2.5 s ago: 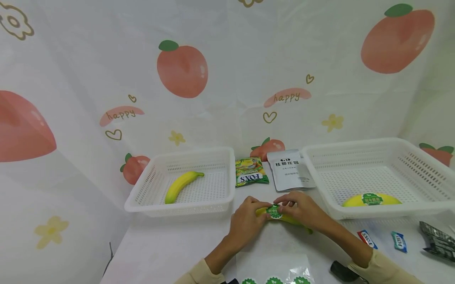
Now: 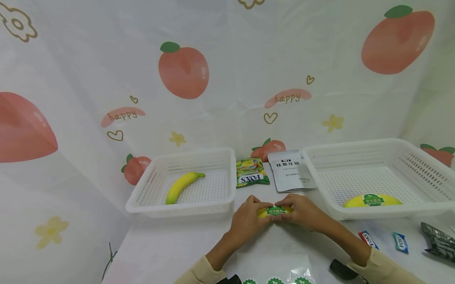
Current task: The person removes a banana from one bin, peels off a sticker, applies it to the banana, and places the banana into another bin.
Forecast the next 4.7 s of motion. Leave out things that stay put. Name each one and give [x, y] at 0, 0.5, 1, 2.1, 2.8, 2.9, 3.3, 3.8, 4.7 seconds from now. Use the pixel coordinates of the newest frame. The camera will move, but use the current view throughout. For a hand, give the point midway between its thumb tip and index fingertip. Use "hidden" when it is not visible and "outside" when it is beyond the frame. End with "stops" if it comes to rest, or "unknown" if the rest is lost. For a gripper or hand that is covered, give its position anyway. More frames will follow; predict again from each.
right hand: [273, 215] [277, 211] [277, 210] [277, 215] [275, 209] [275, 209] [274, 208] [277, 208] [291, 211]

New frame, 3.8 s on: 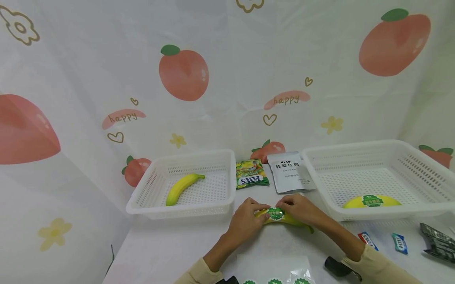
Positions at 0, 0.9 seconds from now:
right hand: [277, 209] [290, 211]

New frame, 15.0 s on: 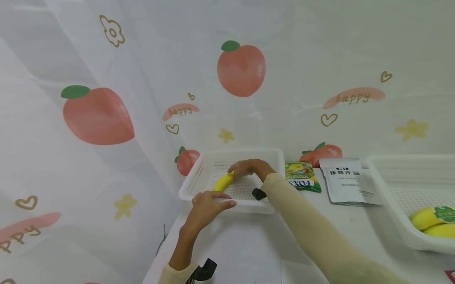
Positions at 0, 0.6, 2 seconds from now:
plain yellow banana: [226, 181] [232, 187] [239, 176]
right hand: [228, 179] [232, 185] [245, 180]

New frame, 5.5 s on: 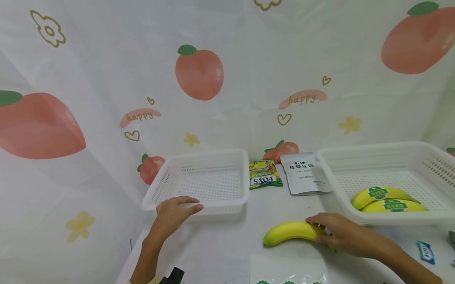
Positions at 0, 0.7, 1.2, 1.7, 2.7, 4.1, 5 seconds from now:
white sheet of green stickers: [289, 271] [289, 271] [289, 271] [289, 271] [296, 269] [296, 259] [297, 261]
left hand: [198, 205] [234, 226] [259, 269] [259, 273] [265, 259] [279, 242] [280, 246]
right hand: [309, 236] [308, 235] [308, 235] [309, 236] [309, 236] [284, 260] [284, 261]

